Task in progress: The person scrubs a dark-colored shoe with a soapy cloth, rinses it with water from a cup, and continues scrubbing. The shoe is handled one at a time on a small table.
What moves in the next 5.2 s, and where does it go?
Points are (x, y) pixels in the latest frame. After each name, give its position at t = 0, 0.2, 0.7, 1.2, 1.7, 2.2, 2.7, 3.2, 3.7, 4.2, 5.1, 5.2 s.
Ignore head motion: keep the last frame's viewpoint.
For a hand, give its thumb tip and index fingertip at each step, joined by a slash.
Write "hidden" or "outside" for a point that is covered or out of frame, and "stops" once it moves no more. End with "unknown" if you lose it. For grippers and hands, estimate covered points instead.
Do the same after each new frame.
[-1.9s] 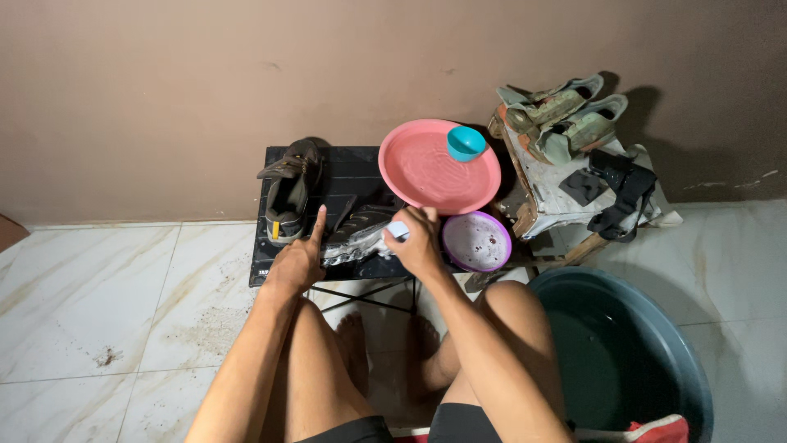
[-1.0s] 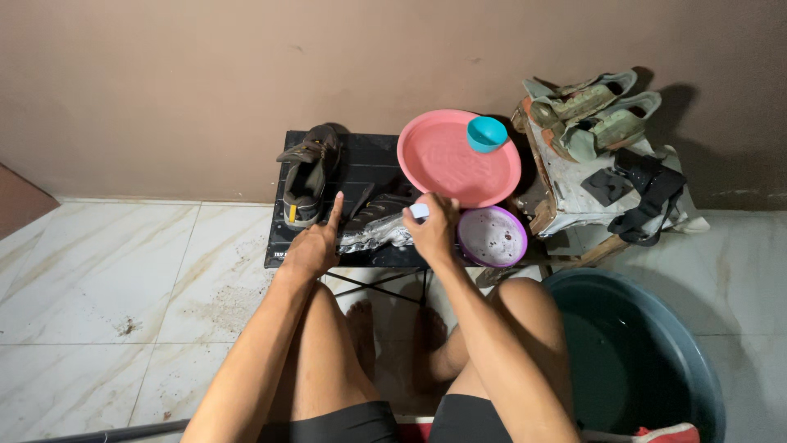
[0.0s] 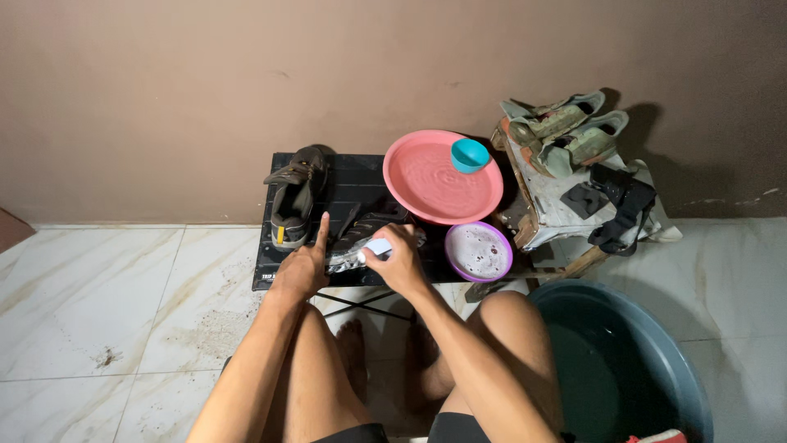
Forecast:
dark soapy shoe: (362, 239) (361, 239) (364, 241) (377, 229) (365, 230) (370, 240) (370, 230) (363, 231) (366, 239) (365, 228) stops
small white scrub brush: (378, 247) (389, 240) (394, 238) (362, 253) (365, 248) (411, 227) (367, 248) (366, 248) (395, 234) (364, 248) (397, 229) (393, 231)
left hand: (326, 280)/(325, 219) (325, 280)/(324, 219) (327, 280)/(324, 219) (327, 282)/(325, 219) (326, 283)/(323, 219) (327, 280)/(324, 217) (326, 282)/(323, 218) (326, 283)/(324, 218) (328, 280)/(323, 217) (322, 277)/(323, 215) (348, 258)/(332, 215) (351, 255)/(338, 218)
right hand: (363, 253)/(375, 243) (378, 242)/(390, 236) (381, 241)/(392, 234) (349, 257)/(358, 246) (352, 253)/(362, 245) (397, 229)/(410, 225) (353, 253)/(362, 244) (353, 251)/(364, 244) (383, 237)/(394, 229) (349, 252)/(361, 244) (383, 225)/(392, 220) (380, 227)/(389, 221)

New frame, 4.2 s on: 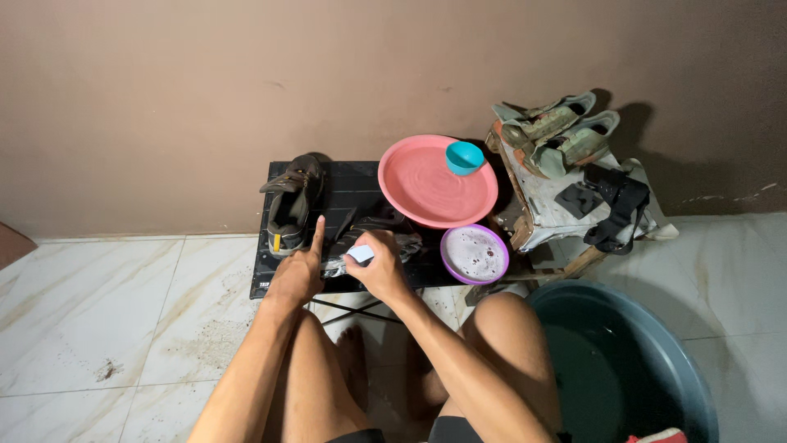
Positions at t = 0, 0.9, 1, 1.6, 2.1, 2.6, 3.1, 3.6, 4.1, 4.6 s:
dark soapy shoe: (362, 234) (362, 235) (359, 234) (372, 227) (374, 230) (374, 233) (364, 246) (381, 234) (365, 242) (364, 242)
small white scrub brush: (360, 253) (393, 234) (388, 236) (360, 253) (341, 265) (360, 259) (395, 259) (333, 261) (391, 255) (386, 257)
left hand: (320, 284)/(319, 222) (344, 264)/(328, 222) (347, 261)/(333, 224) (347, 270)/(344, 239) (345, 276)/(348, 245) (340, 273)/(346, 242) (341, 274)/(344, 241) (339, 273)/(340, 245) (340, 273)/(341, 238) (337, 272)/(338, 238)
right hand: (345, 258)/(357, 250) (379, 231)/(388, 225) (376, 233)/(385, 226) (341, 253)/(358, 245) (320, 262)/(339, 256) (343, 256)/(358, 250) (384, 251)/(393, 247) (312, 263)/(331, 251) (378, 251)/(387, 249) (372, 250)/(387, 249)

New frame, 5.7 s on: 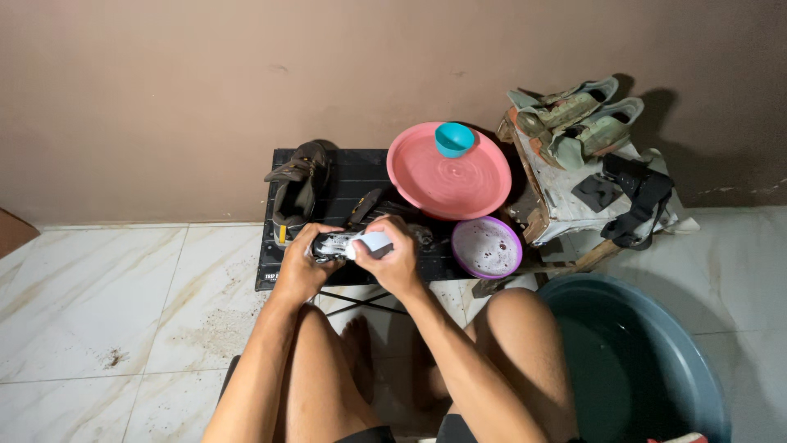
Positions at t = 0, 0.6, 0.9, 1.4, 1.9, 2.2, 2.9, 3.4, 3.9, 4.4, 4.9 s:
dark soapy shoe: (366, 224) (370, 229) (369, 229) (380, 217) (370, 231) (379, 219) (361, 236) (358, 234) (365, 241) stops
small white scrub brush: (371, 244) (394, 243) (385, 248) (347, 243) (404, 239) (351, 249) (401, 239) (402, 226) (414, 238) (402, 243) (372, 263)
left hand: (343, 261)/(340, 228) (344, 261)/(341, 226) (344, 262)/(341, 227) (342, 261)/(343, 229) (346, 263)/(343, 226) (341, 260)/(343, 227) (323, 273)/(318, 244) (333, 245)/(306, 237) (341, 278)/(317, 260) (348, 278)/(323, 254) (346, 280)/(320, 252)
right hand: (353, 241)/(367, 235) (375, 238)/(389, 235) (366, 244)/(380, 238) (324, 244)/(344, 232) (391, 233)/(402, 230) (329, 248)/(347, 238) (387, 236)/(400, 232) (386, 222)/(400, 218) (398, 236)/(413, 229) (386, 241)/(399, 233) (354, 265)/(368, 258)

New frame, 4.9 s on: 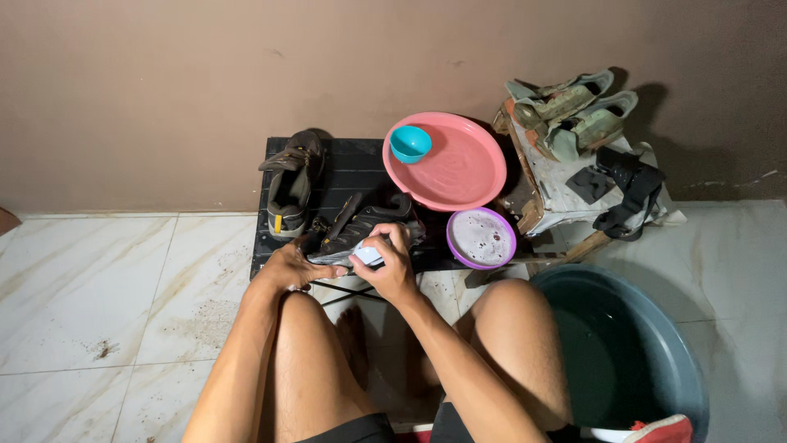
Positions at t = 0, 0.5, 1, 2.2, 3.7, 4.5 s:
small white scrub brush: (369, 253) (383, 246) (420, 233) (422, 235) (368, 252) (401, 233)
left hand: (343, 270)/(315, 242) (342, 265)/(317, 237) (339, 264)/(308, 232) (338, 260)/(303, 231) stops
right hand: (351, 255)/(365, 248) (365, 243)/(383, 240) (408, 229)/(422, 229) (410, 230)/(425, 232) (353, 249)/(368, 246) (388, 230)/(402, 228)

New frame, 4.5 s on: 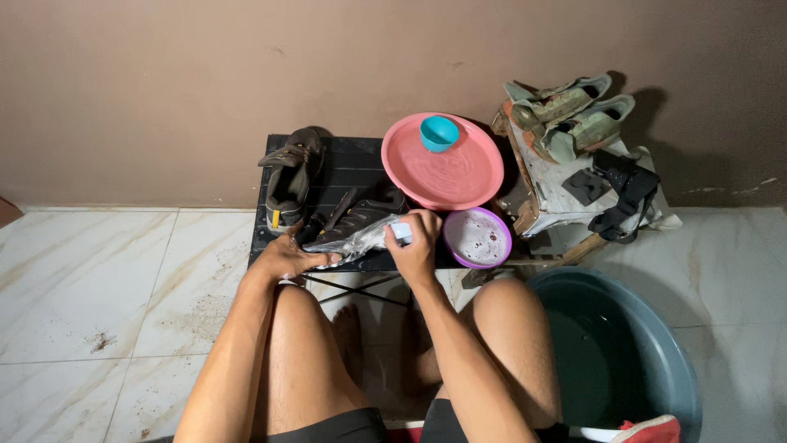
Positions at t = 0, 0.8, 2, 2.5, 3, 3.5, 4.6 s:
small white scrub brush: (400, 231) (417, 229) (365, 249) (396, 230) (427, 219) (409, 221) (371, 239)
left hand: (337, 257)/(303, 226) (339, 255)/(306, 225) (341, 262)/(307, 227) (340, 260)/(305, 225) (339, 257)/(305, 227) (341, 256)/(306, 228) (347, 258)/(333, 237)
right hand: (386, 227)/(401, 226) (405, 225)/(422, 226) (350, 245)/(366, 244) (384, 227)/(399, 225) (415, 215)/(430, 216) (395, 217)/(408, 216) (357, 235)/(372, 234)

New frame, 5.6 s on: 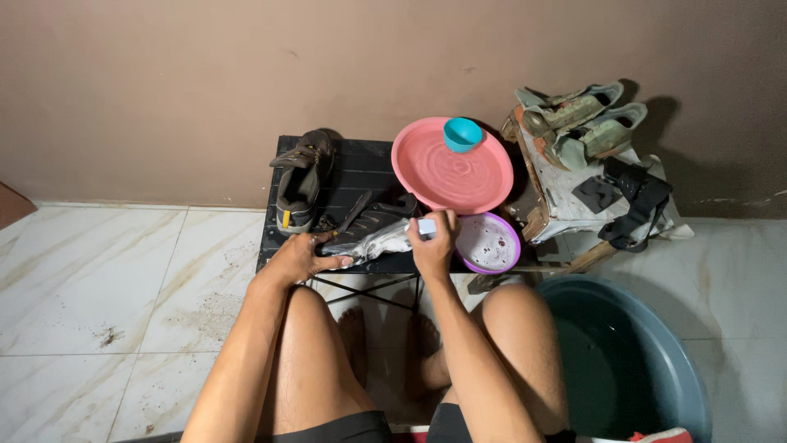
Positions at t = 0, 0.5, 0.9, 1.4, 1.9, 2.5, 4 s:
small white scrub brush: (424, 228) (385, 256) (436, 225) (406, 230) (378, 245) (470, 210) (482, 224)
left hand: (351, 263)/(337, 240) (348, 261)/(334, 240) (350, 261)/(336, 238) (351, 261)/(336, 237) (351, 261)/(336, 238) (366, 231)/(337, 215) (411, 246)/(402, 179)
right hand: (413, 222)/(426, 224) (372, 251)/(386, 254) (427, 218)/(437, 222) (393, 224)/(407, 224) (362, 240)/(376, 241) (454, 205)/(471, 211) (467, 217)/(478, 211)

